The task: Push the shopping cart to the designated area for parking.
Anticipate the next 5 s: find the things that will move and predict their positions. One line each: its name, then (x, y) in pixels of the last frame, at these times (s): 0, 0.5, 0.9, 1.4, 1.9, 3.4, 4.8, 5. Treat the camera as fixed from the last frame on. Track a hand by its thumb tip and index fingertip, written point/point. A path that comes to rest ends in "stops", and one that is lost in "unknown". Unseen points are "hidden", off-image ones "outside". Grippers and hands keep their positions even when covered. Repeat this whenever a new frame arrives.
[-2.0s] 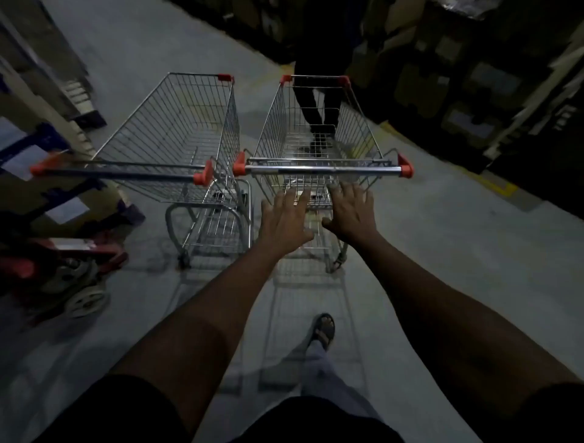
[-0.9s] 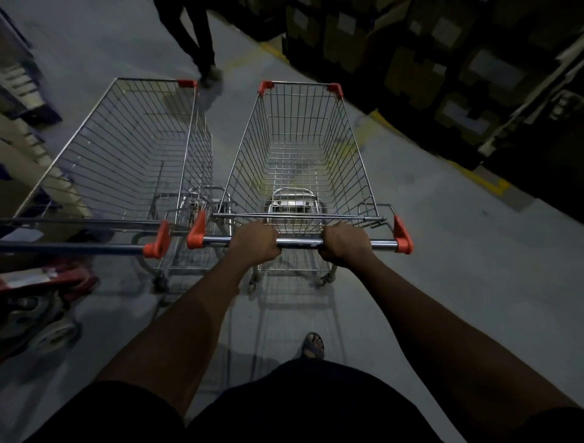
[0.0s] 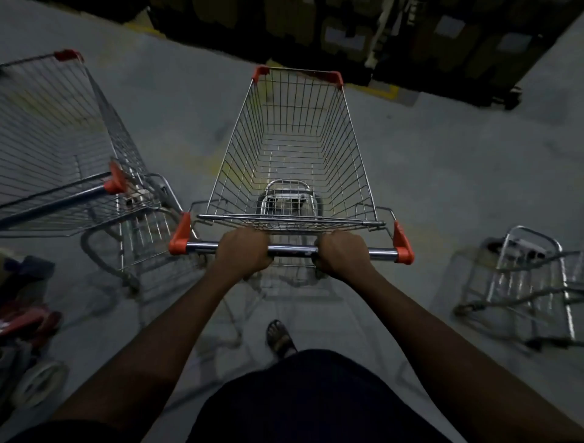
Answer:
wire shopping cart with two red front corners: (292, 163) (381, 266) (432, 381) outside outside hidden hidden hidden
left hand: (269, 255)/(262, 243) (308, 342)/(303, 324) (327, 421)/(320, 397) outside outside unknown
right hand: (316, 254)/(325, 250) (362, 361)/(372, 355) outside outside outside unknown

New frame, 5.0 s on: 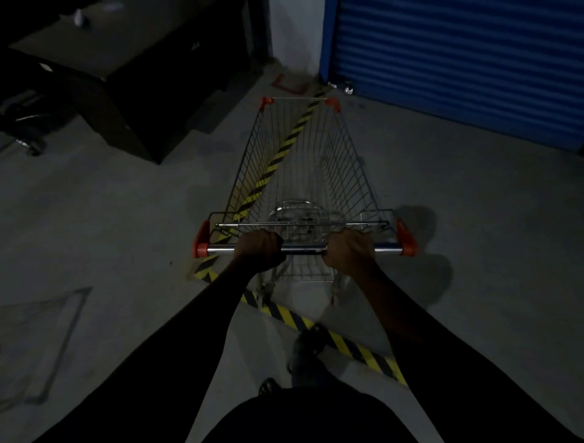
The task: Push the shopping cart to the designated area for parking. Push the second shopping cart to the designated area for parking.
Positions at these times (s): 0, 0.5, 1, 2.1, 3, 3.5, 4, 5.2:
wire shopping cart with two red front corners: (301, 175) (308, 139) (303, 145) hidden hidden hidden hidden hidden
left hand: (283, 252)/(273, 241) (286, 205)/(277, 196) (324, 213)/(333, 190) unknown
right hand: (328, 253)/(334, 250) (325, 200)/(329, 196) (344, 213)/(360, 199) unknown

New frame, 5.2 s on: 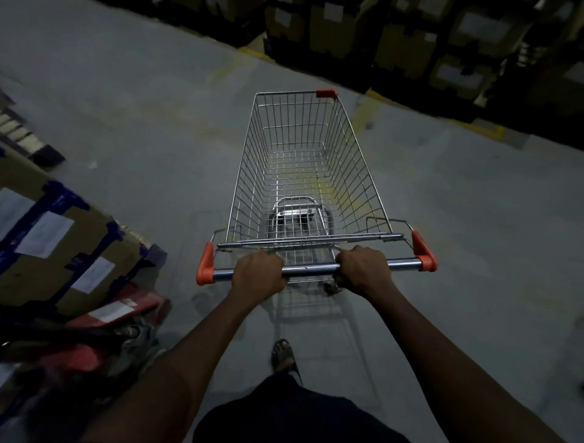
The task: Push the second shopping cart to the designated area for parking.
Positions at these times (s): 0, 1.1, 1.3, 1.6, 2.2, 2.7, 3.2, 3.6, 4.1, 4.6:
wire shopping cart with red front-right corner: (301, 183) (541, 301) outside outside outside outside outside hidden hidden hidden
left hand: (283, 275)/(274, 267) (439, 369)/(428, 351) (464, 394)/(452, 374) outside/(491, 419) outside outside outside outside unknown
right hand: (339, 272)/(344, 266) (518, 428)/(523, 421) outside outside outside outside outside outside unknown

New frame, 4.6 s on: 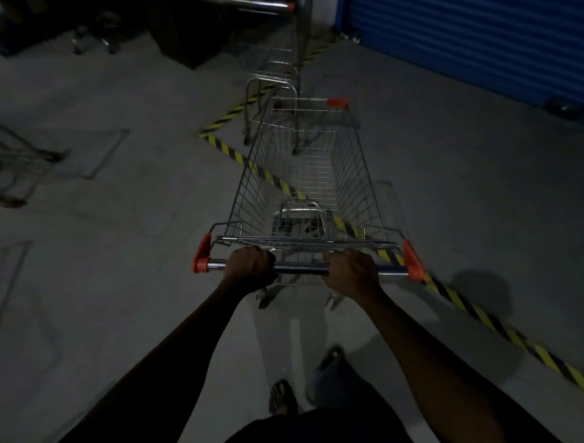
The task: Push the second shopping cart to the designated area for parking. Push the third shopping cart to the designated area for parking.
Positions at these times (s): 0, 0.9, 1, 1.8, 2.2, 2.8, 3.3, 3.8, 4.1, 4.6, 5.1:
wire shopping cart with red front-right corner: (307, 185) (376, 71) (377, 62) (404, 13) (412, 2) outside (395, 118) (395, 118) hidden hidden hidden
left hand: (269, 282)/(259, 270) (335, 122)/(326, 120) (334, 118)/(328, 110) (356, 64)/(356, 54) (365, 51)/(366, 41) (361, 42)/(360, 34) (392, 24)/(405, 19) (405, 93)/(441, 89) (331, 217)/(369, 227) outside outside
right hand: (323, 272)/(331, 266) (370, 131)/(377, 134) (373, 119)/(378, 121) (391, 64)/(397, 63) (398, 50)/(404, 48) (391, 42)/(394, 44) (397, 33)/(407, 29) (400, 103)/(420, 110) (327, 221)/(344, 241) outside outside

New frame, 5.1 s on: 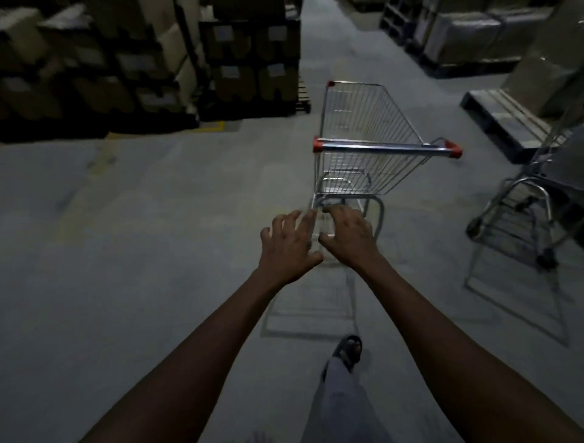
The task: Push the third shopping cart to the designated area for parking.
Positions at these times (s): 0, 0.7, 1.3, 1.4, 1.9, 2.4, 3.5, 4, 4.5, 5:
wire shopping cart with red front-left corner: (365, 142) (367, 122) (366, 122) (366, 123) (373, 141) (378, 154) (412, 257) (424, 319) (410, 428) outside
left hand: (323, 247)/(314, 205) (373, 160)/(368, 141) (364, 156)/(357, 156) (363, 158)/(357, 158) (356, 181)/(350, 177) (351, 196)/(345, 194) (322, 298)/(321, 288) (306, 359)/(307, 347) (269, 406)/(278, 390) outside
right hand: (324, 229)/(330, 204) (395, 169)/(393, 147) (396, 157)/(398, 156) (396, 159)/(399, 158) (392, 185)/(396, 185) (387, 211)/(393, 205) (357, 338)/(367, 340) (337, 426)/(352, 427) outside outside

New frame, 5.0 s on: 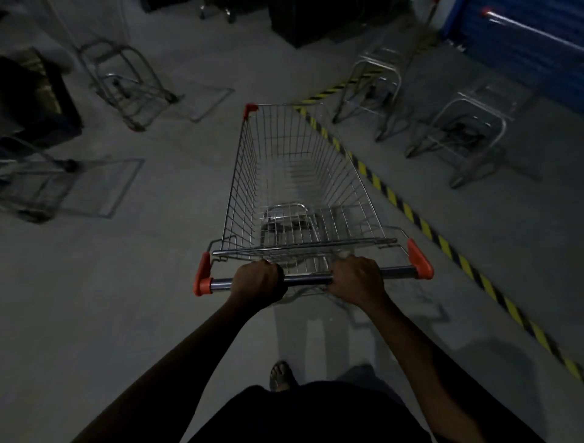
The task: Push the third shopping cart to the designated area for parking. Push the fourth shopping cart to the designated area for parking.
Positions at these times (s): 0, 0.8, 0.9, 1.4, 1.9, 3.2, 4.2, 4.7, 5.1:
wire shopping cart with red front-left corner: (292, 190) (579, 242) outside outside outside outside outside hidden hidden
left hand: (284, 283)/(274, 279) (457, 305)/(440, 296) (483, 303)/(463, 293) (567, 263)/(553, 250) outside outside (581, 86)/(560, 68) (359, 92)/(332, 80) (238, 87)/(207, 72)
right hand: (330, 283)/(335, 272) (518, 331)/(519, 327) (544, 330)/(546, 327) outside outside outside (582, 91)/(579, 74) (366, 91)/(355, 77) (236, 87)/(221, 74)

